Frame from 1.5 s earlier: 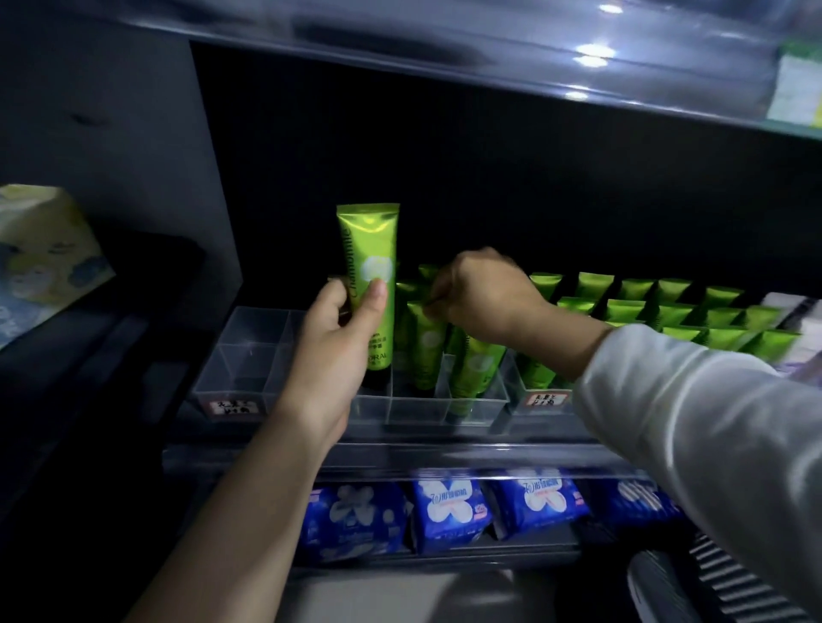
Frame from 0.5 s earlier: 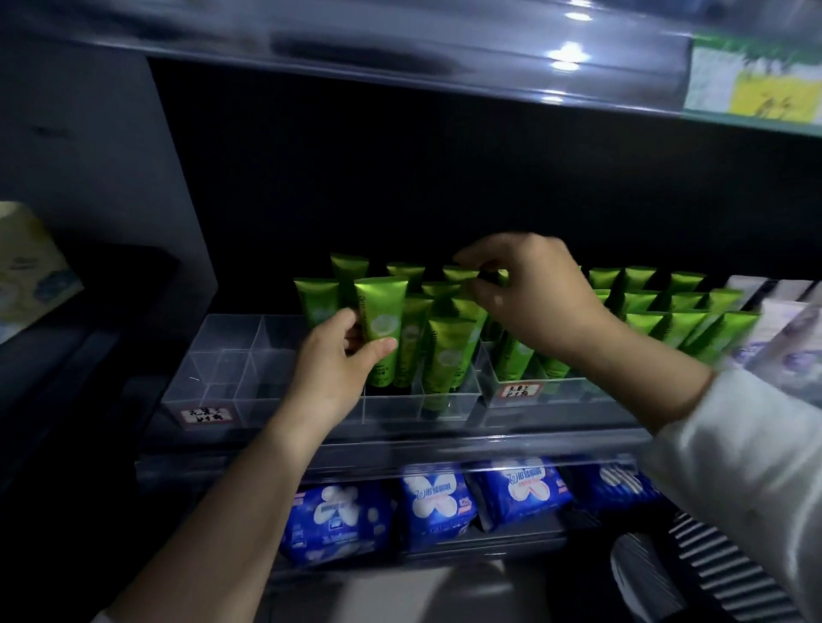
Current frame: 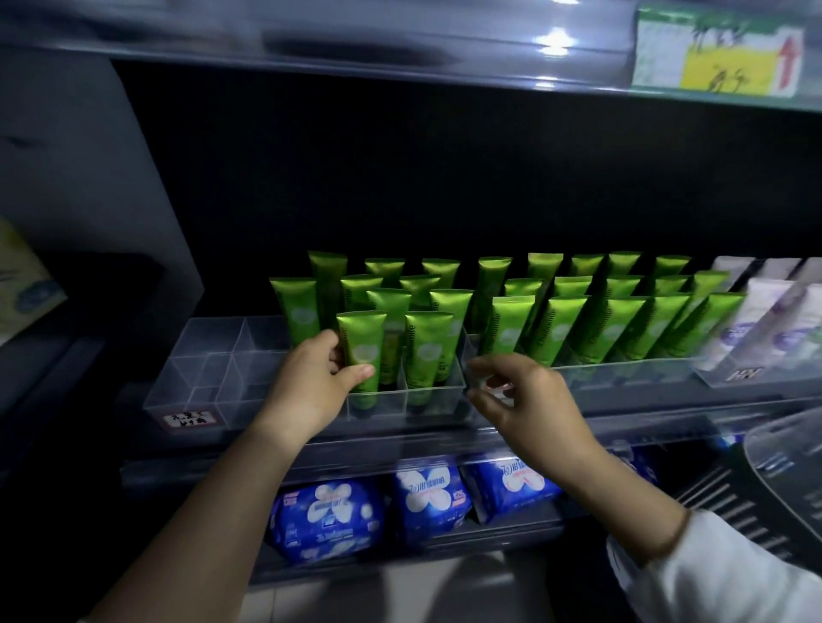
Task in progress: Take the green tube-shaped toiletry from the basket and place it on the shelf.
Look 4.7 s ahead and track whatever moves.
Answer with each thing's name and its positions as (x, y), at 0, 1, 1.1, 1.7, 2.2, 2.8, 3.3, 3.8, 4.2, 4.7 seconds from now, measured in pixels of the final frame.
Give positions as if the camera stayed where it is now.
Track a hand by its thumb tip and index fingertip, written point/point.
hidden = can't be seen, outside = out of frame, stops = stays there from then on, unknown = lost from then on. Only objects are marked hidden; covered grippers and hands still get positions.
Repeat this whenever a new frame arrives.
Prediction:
green tube with black cap: hidden hidden hidden hidden outside (805, 596) outside outside outside outside
left hand: (373, 361)/(359, 353) (346, 373)/(328, 372) (391, 382)/(368, 391) outside outside outside outside outside outside outside
right hand: (470, 389)/(462, 362) (530, 418)/(518, 383) (607, 441)/(593, 400) outside outside outside/(818, 587) outside outside outside outside

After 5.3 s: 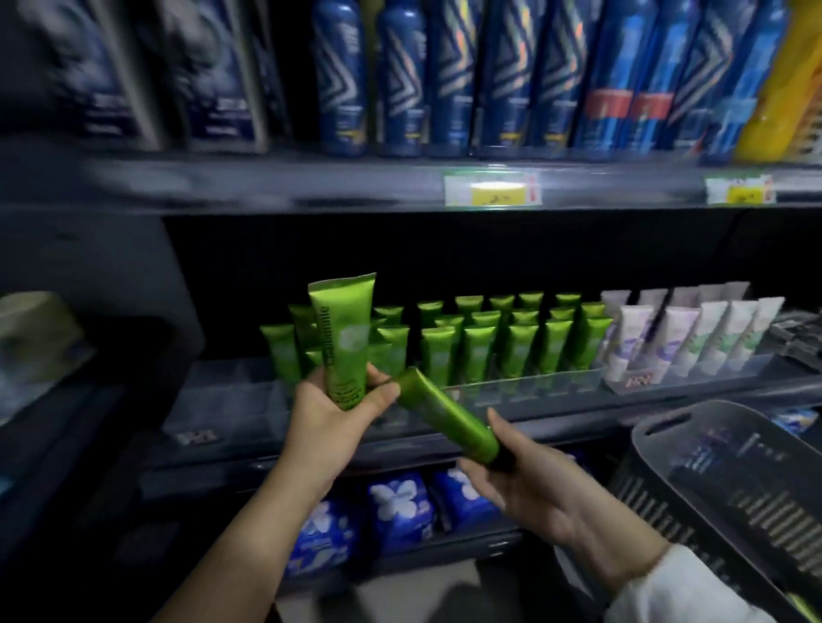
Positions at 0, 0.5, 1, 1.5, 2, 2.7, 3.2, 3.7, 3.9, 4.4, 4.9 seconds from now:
green tube with black cap: (344, 342) (259, 347) (150, 341) (219, 340) (233, 348) (267, 356) (273, 384) stops
green tube with black cap: (450, 416) (310, 439) (252, 329) (285, 364) (302, 372) stops
left hand: (395, 386)/(382, 381) (296, 388)/(280, 380) (164, 339)/(177, 340) (231, 349)/(236, 336) (253, 361)/(250, 348) (278, 374)/(270, 352) (236, 414)/(256, 408) (246, 409)/(254, 402) (248, 405)/(252, 399) (318, 428)/(315, 430) (545, 471)/(534, 469)
right hand: (482, 410)/(466, 439) (302, 399)/(307, 382) (255, 302)/(260, 290) (284, 339)/(284, 331) (304, 331)/(303, 330) (245, 317)/(250, 311) (252, 345)/(254, 345) (252, 350)/(259, 343) (260, 338)/(266, 325) (484, 404)/(488, 383) (741, 535)/(740, 508)

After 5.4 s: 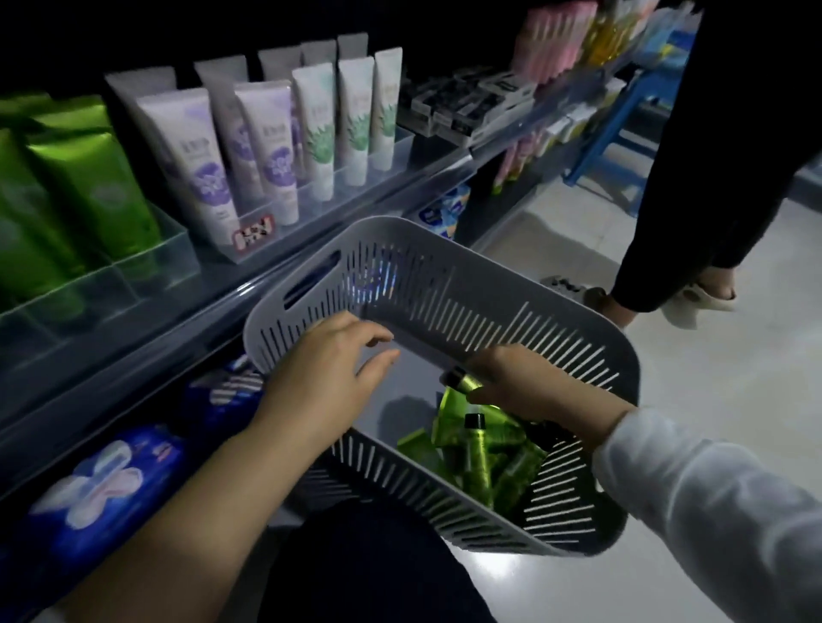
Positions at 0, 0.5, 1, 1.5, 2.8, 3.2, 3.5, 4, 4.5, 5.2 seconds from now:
green tube with black cap: (477, 460) (477, 468) (410, 328) (386, 301) hidden hidden hidden hidden hidden hidden
green tube with black cap: (467, 384) (467, 384) (467, 384) (483, 394) (263, 305) hidden hidden hidden hidden hidden
left hand: (395, 346)/(390, 333) (405, 349)/(389, 330) (417, 361)/(388, 332) (397, 330)/(355, 335) outside unknown
right hand: (465, 392)/(469, 375) (464, 420)/(463, 415) (442, 295)/(434, 289) (446, 363)/(459, 364) (375, 277)/(360, 305) outside unknown

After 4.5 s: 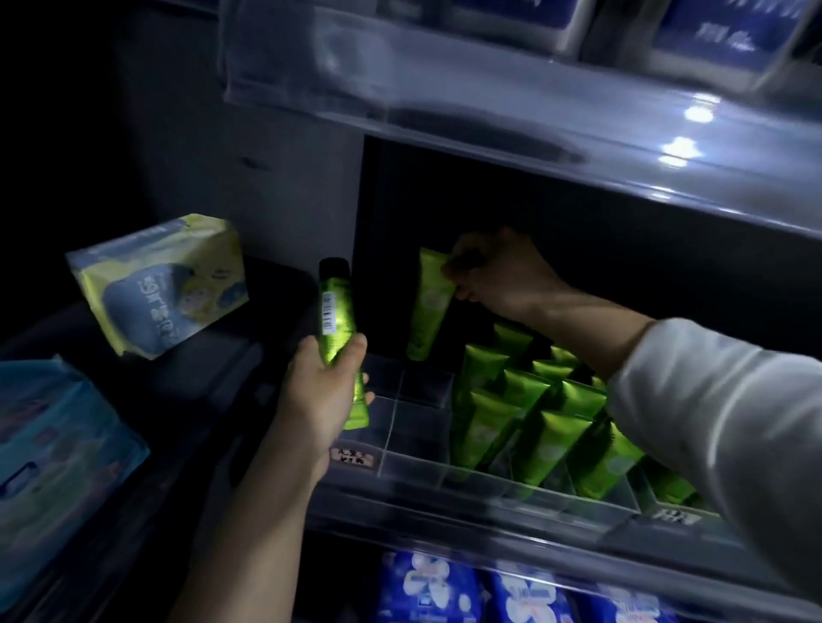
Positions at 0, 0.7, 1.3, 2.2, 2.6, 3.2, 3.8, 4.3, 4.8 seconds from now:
green tube with black cap: (339, 340) (375, 356) (388, 322) (422, 310) (425, 339) (422, 368) (428, 362) stops
green tube with black cap: (430, 306) (444, 361) (455, 349) (455, 349) (455, 349) (455, 349) (455, 349) (455, 349) hidden
left hand: (359, 331)/(357, 339) (391, 348)/(394, 340) (406, 343)/(399, 325) (378, 387)/(374, 355) (395, 448)/(385, 430) (366, 436)/(380, 454) (384, 426)/(392, 438) (648, 504)/(587, 492) outside
right hand: (446, 269)/(450, 275) (464, 316)/(459, 317) (429, 228)/(422, 252) (412, 257)/(418, 234) (421, 301)/(420, 283) (433, 333)/(416, 326) (476, 315)/(467, 294) outside outside

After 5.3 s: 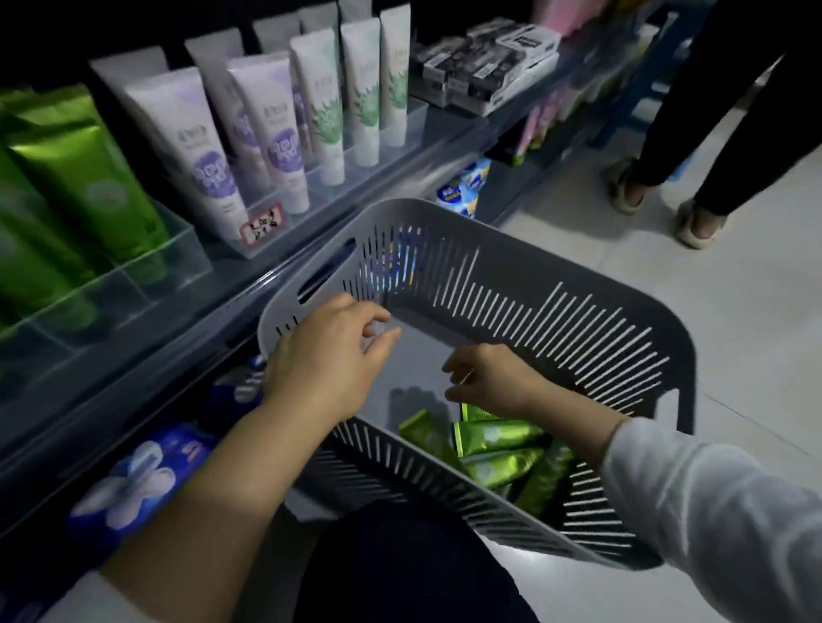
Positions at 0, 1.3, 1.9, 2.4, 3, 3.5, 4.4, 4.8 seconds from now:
green tube with black cap: (430, 439) (395, 344) (379, 295) outside hidden hidden hidden hidden
green tube with black cap: (480, 412) (481, 406) (447, 354) (218, 326) hidden hidden hidden hidden
left hand: (400, 322)/(392, 309) (398, 314)/(372, 326) (380, 277)/(359, 290) unknown
right hand: (445, 392)/(444, 366) (485, 417)/(473, 391) (452, 328)/(465, 323) (245, 235)/(238, 227) unknown

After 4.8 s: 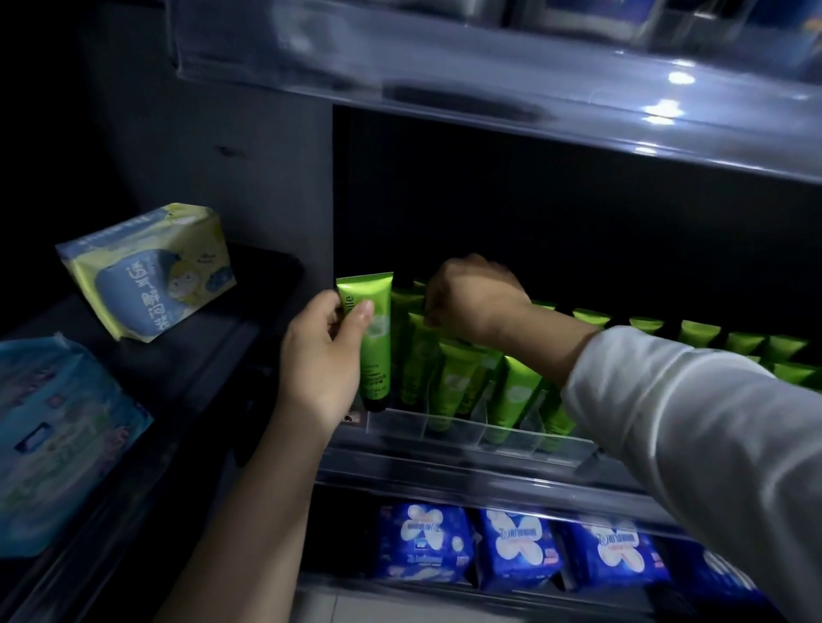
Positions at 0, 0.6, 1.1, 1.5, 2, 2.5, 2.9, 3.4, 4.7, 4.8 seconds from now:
green tube with black cap: (370, 338) (392, 342) (395, 377) (399, 374) (399, 374) hidden hidden hidden hidden hidden
left hand: (364, 300)/(369, 317) (390, 313)/(403, 310) (402, 368)/(402, 352) (394, 313)/(371, 280) (706, 541)/(689, 510) outside outside outside outside outside
right hand: (427, 310)/(420, 299) (430, 306)/(424, 289) (491, 326)/(484, 290) (600, 412)/(591, 372) outside outside outside outside outside outside

